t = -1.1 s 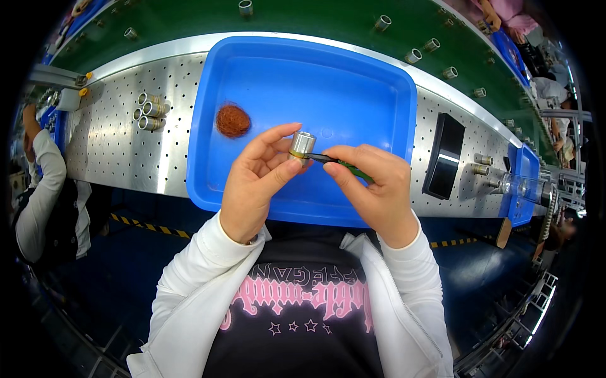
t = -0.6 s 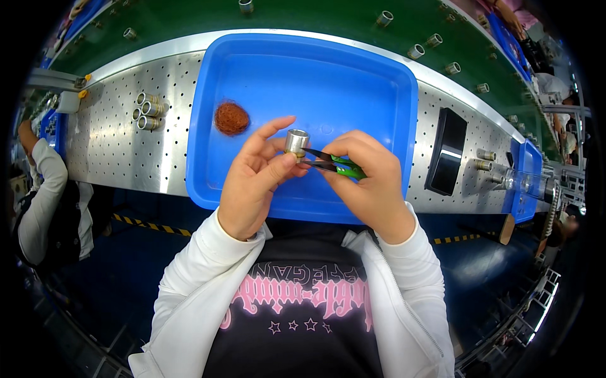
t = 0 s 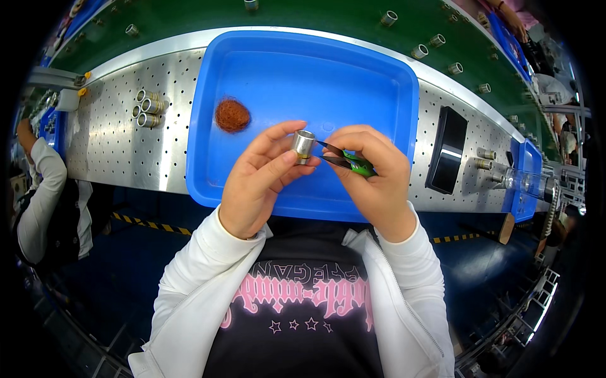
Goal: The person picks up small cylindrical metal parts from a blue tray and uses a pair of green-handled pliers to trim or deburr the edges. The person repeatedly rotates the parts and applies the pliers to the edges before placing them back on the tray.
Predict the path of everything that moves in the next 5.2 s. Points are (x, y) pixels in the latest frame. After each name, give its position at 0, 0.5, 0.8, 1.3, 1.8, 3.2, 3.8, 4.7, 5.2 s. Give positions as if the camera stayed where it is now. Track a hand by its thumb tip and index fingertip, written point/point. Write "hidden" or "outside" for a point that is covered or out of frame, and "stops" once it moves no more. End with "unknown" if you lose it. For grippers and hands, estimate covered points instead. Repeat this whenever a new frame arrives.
green-handled snips: (348, 161) (360, 152) (357, 160) (365, 173) (347, 171) (407, 68) (394, 100) (368, 157) (361, 178)
cylindrical metal part: (303, 145) (306, 149) (306, 149) (311, 159) (297, 141) (377, 63) (409, 42) stops
cylindrical metal part: (437, 41) (437, 41) (437, 41) (437, 41) (437, 41) (437, 41) (455, 49) (331, 172) (310, 176)
left hand: (292, 150)/(300, 122) (292, 152)/(306, 128) (306, 168)/(309, 129) (306, 172)/(320, 138) (300, 157)/(299, 120) (307, 175)/(310, 138) (291, 170)/(297, 159) (319, 183)/(323, 142) (309, 183)/(309, 144)
right hand: (336, 163)/(334, 146) (336, 154)/(335, 142) (335, 161)/(337, 145) (348, 175)/(349, 154) (335, 177)/(340, 156) (388, 66)/(385, 62) (454, 49)/(455, 46) (343, 165)/(336, 160) (326, 182)/(327, 169)

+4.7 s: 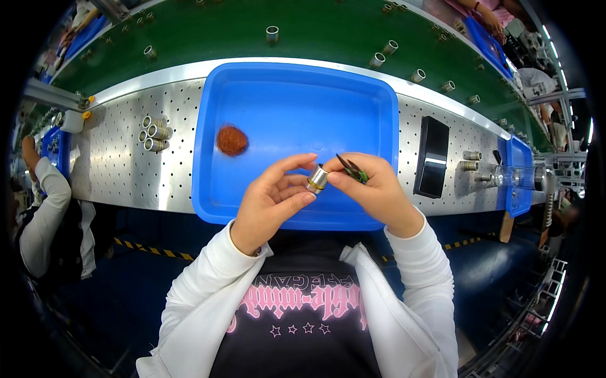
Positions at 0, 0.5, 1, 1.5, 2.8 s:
green-handled snips: (353, 169) (348, 188) (365, 179) (359, 190) (363, 185)
cylindrical metal part: (317, 180) (303, 180) (294, 173) (289, 166) (298, 176)
left hand: (312, 196)/(313, 159) (303, 197)/(301, 162) (288, 179)/(295, 152) (285, 173)/(286, 144) (295, 187)/(296, 156)
right hand: (331, 178)/(325, 174) (318, 195)/(318, 182) (331, 183)/(329, 183) (325, 193)/(328, 191) (333, 182)/(336, 180)

